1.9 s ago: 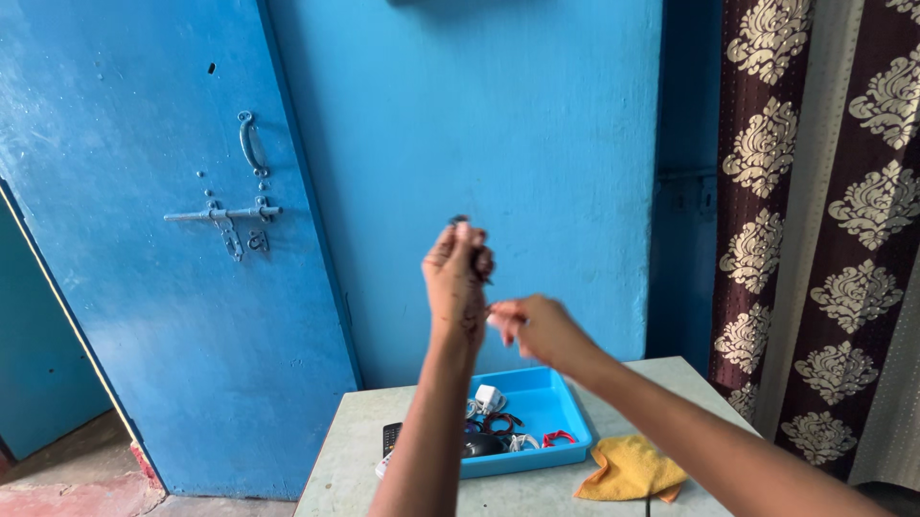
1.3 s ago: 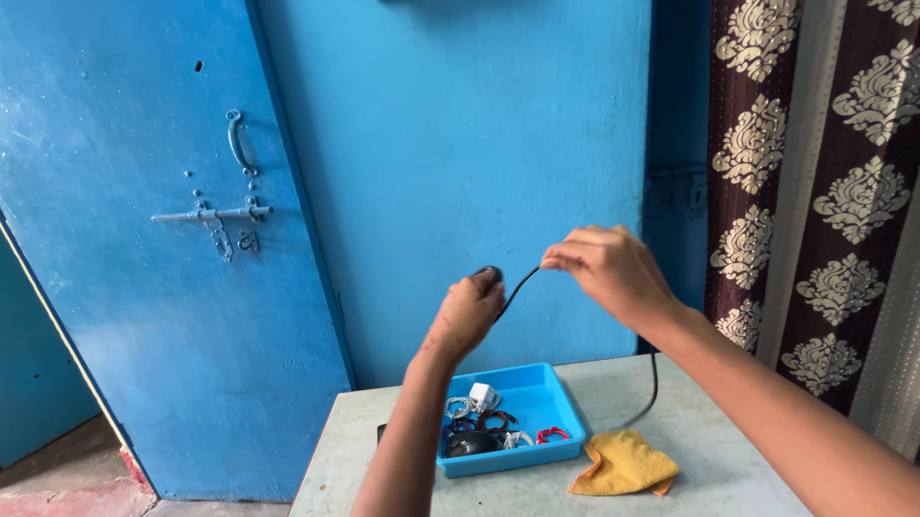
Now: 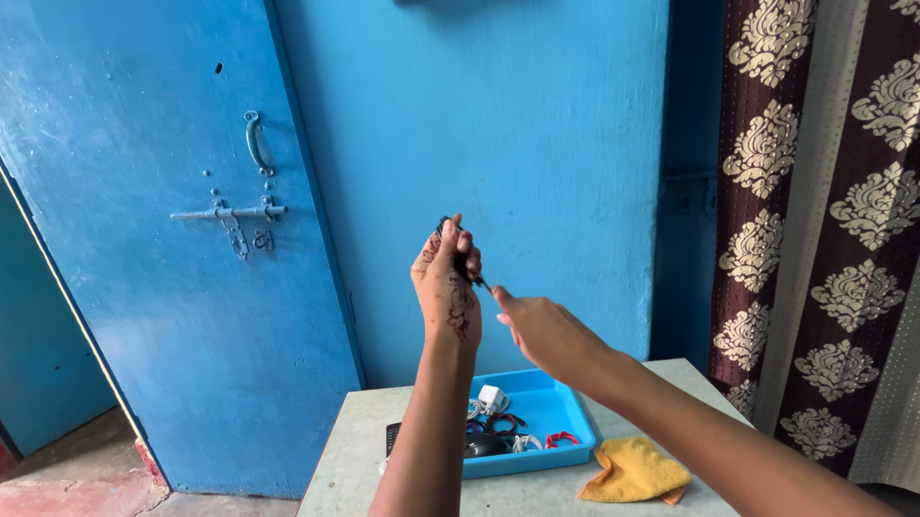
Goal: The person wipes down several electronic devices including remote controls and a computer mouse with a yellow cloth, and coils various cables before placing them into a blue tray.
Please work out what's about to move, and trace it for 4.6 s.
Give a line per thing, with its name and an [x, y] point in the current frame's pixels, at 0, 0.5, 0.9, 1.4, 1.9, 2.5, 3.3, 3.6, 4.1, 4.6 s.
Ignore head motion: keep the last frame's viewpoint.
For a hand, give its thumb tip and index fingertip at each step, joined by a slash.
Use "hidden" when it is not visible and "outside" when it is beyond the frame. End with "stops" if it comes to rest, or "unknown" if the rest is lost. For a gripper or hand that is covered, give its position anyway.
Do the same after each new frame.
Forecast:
black cable: [461, 258] [455, 264] [491, 271] [500, 273] [544, 303] [520, 299] [515, 311] [515, 320] [508, 321] [503, 323]
left hand: [448, 222]/[462, 224] [465, 247]/[474, 263] [487, 241]/[494, 255] [518, 272]/[509, 281] [536, 236]/[543, 301] [499, 232]/[518, 290] [483, 244]/[494, 283] [489, 256]/[500, 289] [490, 255]/[496, 293] [483, 261]/[490, 296]
right hand: [500, 315]/[496, 303] [506, 343]/[493, 341] [523, 354]/[518, 355] [543, 294]/[540, 284] [556, 275]/[544, 268] [530, 281]/[515, 262] [531, 288]/[512, 264] [537, 300]/[511, 294] [533, 322]/[513, 306] [510, 308]/[511, 296]

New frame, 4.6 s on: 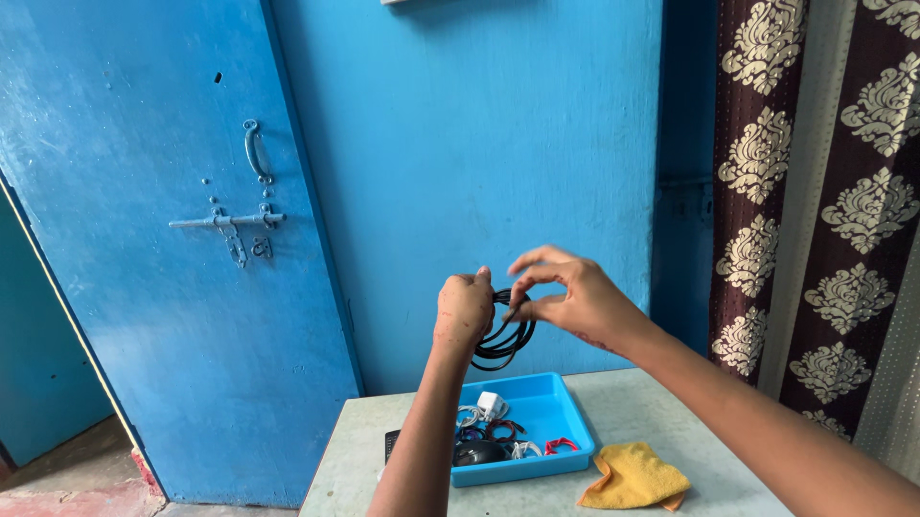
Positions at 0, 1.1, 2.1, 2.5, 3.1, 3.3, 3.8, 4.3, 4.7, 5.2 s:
black cable: [503, 330] [511, 291] [513, 301] [507, 310] [509, 311] [505, 302] [539, 295] [537, 291] [509, 292] [504, 298]
left hand: [483, 268]/[489, 303] [509, 224]/[499, 267] [518, 235]/[491, 281] [516, 246]/[497, 288] [509, 241]/[498, 287] [500, 234]/[501, 285] [539, 238]/[534, 280] [535, 233]/[532, 278] [505, 231]/[502, 276] [503, 240]/[490, 290]
right hand: [510, 316]/[511, 303] [529, 259]/[517, 274] [523, 302]/[510, 283] [522, 302]/[525, 279] [519, 322]/[505, 308] [514, 283]/[503, 281] [554, 238]/[574, 245] [545, 244]/[535, 250] [511, 283]/[510, 286] [516, 283]/[516, 284]

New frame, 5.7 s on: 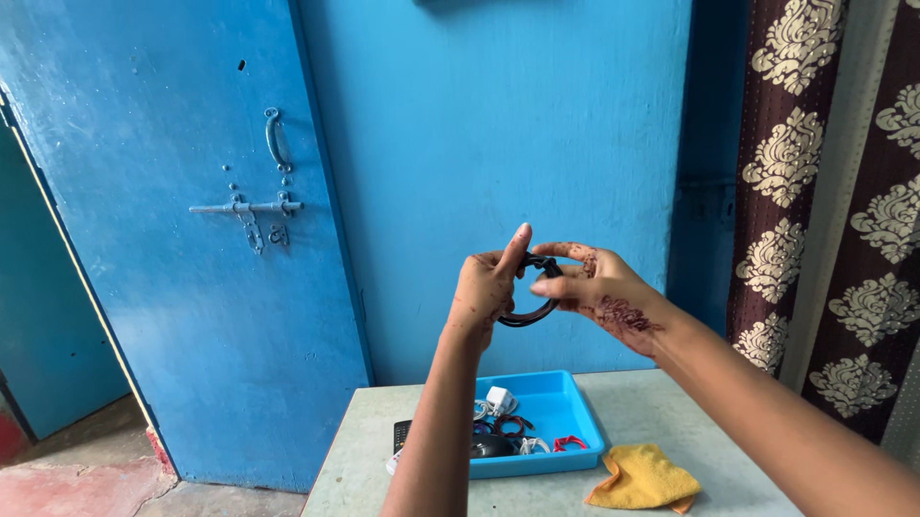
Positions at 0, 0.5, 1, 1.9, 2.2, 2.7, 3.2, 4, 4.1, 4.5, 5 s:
black cable: [528, 290] [522, 303] [520, 292] [540, 308] [543, 309] [532, 297] [512, 298] [542, 408] [544, 416] [546, 433] [559, 432]
left hand: [528, 229]/[520, 281] [534, 240]/[525, 290] [519, 232]/[520, 278] [547, 249]/[537, 295] [552, 251]/[538, 292] [537, 242]/[516, 292] [491, 237]/[506, 284] [536, 415]/[529, 407] [539, 425]/[529, 414] [544, 447]/[533, 432] [567, 458]/[555, 441]
right hand: [542, 287]/[536, 256] [544, 329]/[527, 273] [551, 296]/[551, 292] [541, 301]/[539, 304] [539, 304]/[542, 320] [538, 297]/[535, 314] [526, 285]/[517, 279] [557, 410]/[551, 408] [561, 422]/[557, 423] [563, 440]/[566, 436] [577, 452]/[578, 451]

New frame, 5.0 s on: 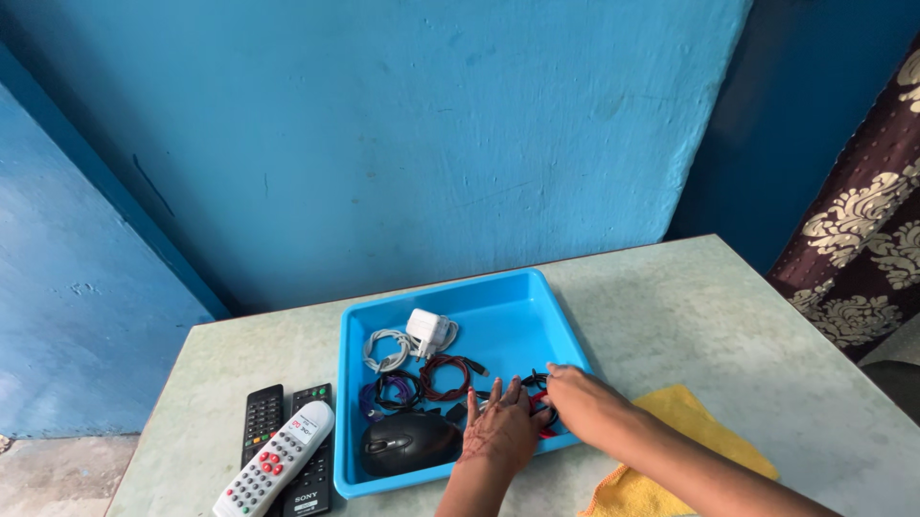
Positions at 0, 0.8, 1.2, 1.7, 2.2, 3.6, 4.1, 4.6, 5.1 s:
black cable: [539, 393] [525, 436] stops
yellow cloth: [680, 449] [638, 455] [643, 341] [360, 379] [385, 406] [483, 290] [572, 213] [579, 238] [586, 260]
black remote with coloured buttons: [262, 442] [262, 442] [262, 442] [269, 424] [275, 414] [495, 333] [542, 322] [531, 366] [527, 341]
white remote with red buttons: [275, 462] [275, 462] [275, 462] [316, 468] [308, 501] outside stops
left hand: [548, 417]/[525, 387] [464, 397]/[439, 361] [335, 441]/[291, 392] [308, 414]/[288, 429] [281, 436]/[267, 434] [462, 295]/[504, 309] [499, 289]/[541, 303] [471, 327]/[528, 333] [518, 366]/[508, 333]
right hand: [558, 398]/[558, 393] [633, 489]/[618, 407] [651, 337]/[633, 288] [402, 365]/[372, 317] [440, 405]/[395, 375] [490, 273]/[479, 232] [558, 239]/[555, 205] [569, 258]/[564, 232] [583, 260]/[564, 229]

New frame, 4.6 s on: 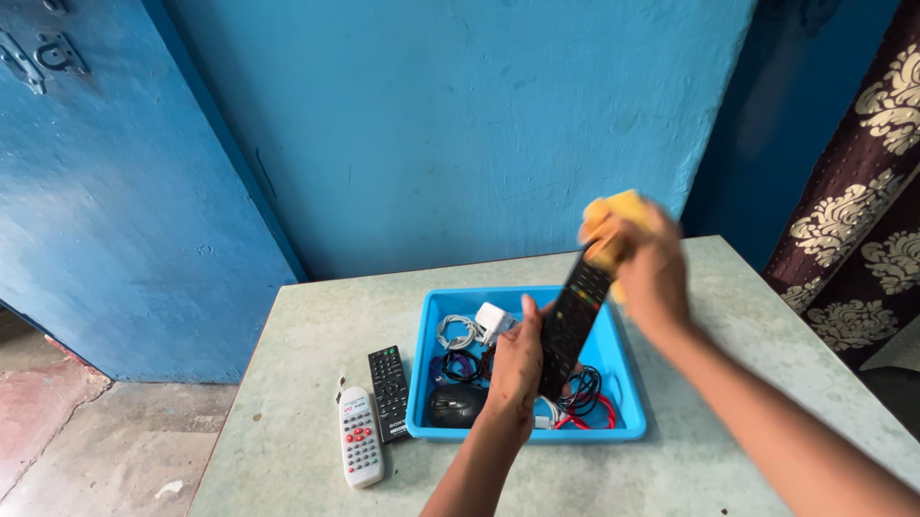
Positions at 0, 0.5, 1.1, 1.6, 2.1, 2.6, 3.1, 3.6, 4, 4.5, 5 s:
yellow cloth: [615, 230] [618, 245] [594, 291] [635, 257] [550, 328] [606, 334] [577, 271] [593, 260] [572, 276] [595, 260] [625, 281]
black remote with coloured buttons: [575, 319] [573, 302] [534, 329] [584, 287] [519, 252] [533, 330] [534, 292] [538, 283] [523, 299] [531, 300] [566, 300]
left hand: [526, 294]/[567, 302] [560, 325]/[550, 302] [550, 332]/[515, 302] [556, 320]/[554, 318] [501, 283]/[486, 282] [457, 280]/[475, 301] [466, 282]/[485, 301] [453, 281]/[472, 297] [459, 288]/[479, 306] [457, 292]/[474, 310] [561, 355]/[542, 296]
right hand: [604, 245]/[601, 224] [615, 247]/[602, 222] [546, 326]/[540, 295] [636, 223]/[614, 222] [556, 294]/[541, 280] [580, 329]/[568, 305] [574, 291]/[556, 254] [588, 284]/[568, 245] [567, 296]/[549, 266] [591, 286]/[582, 237] [622, 247]/[622, 232]

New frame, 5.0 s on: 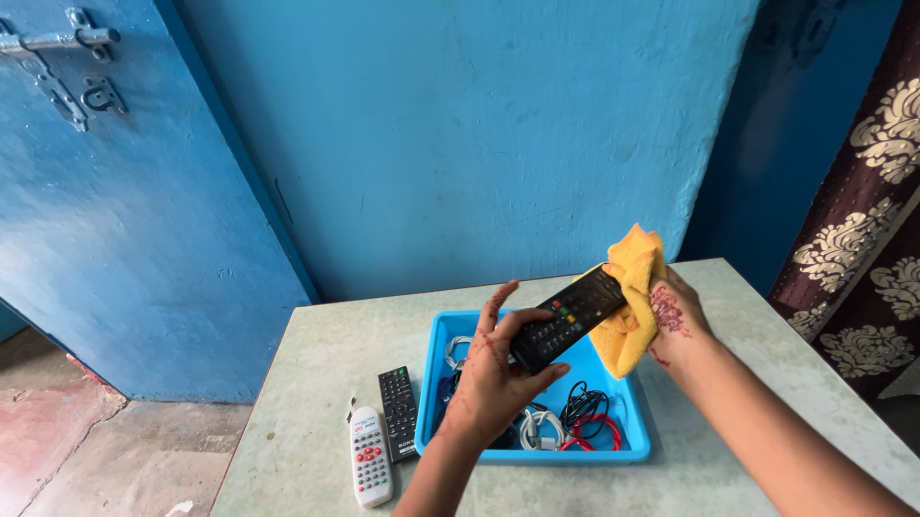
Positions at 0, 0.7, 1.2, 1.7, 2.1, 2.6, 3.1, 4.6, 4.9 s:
yellow cloth: [630, 297] [542, 299] [551, 307] [563, 290] [574, 309] [640, 281] [638, 256] [467, 363] [467, 363]
black remote with coloured buttons: [569, 316] [559, 251] [578, 250] [593, 251] [606, 252] [568, 317] [558, 307] [497, 372] [489, 372]
left hand: [566, 369]/[547, 311] [500, 319]/[519, 320] [497, 315]/[522, 324] [484, 295]/[530, 320] [487, 297]/[530, 318] [514, 315]/[549, 333] [529, 331]/[522, 318] [431, 328]/[445, 347] [421, 329]/[432, 344]
right hand: [626, 264]/[626, 249] [513, 347]/[503, 310] [511, 359]/[509, 321] [527, 309]/[537, 286] [517, 337]/[528, 310] [638, 237]/[632, 238] [621, 227]/[618, 230] [595, 417]/[542, 371] [635, 416]/[566, 381]

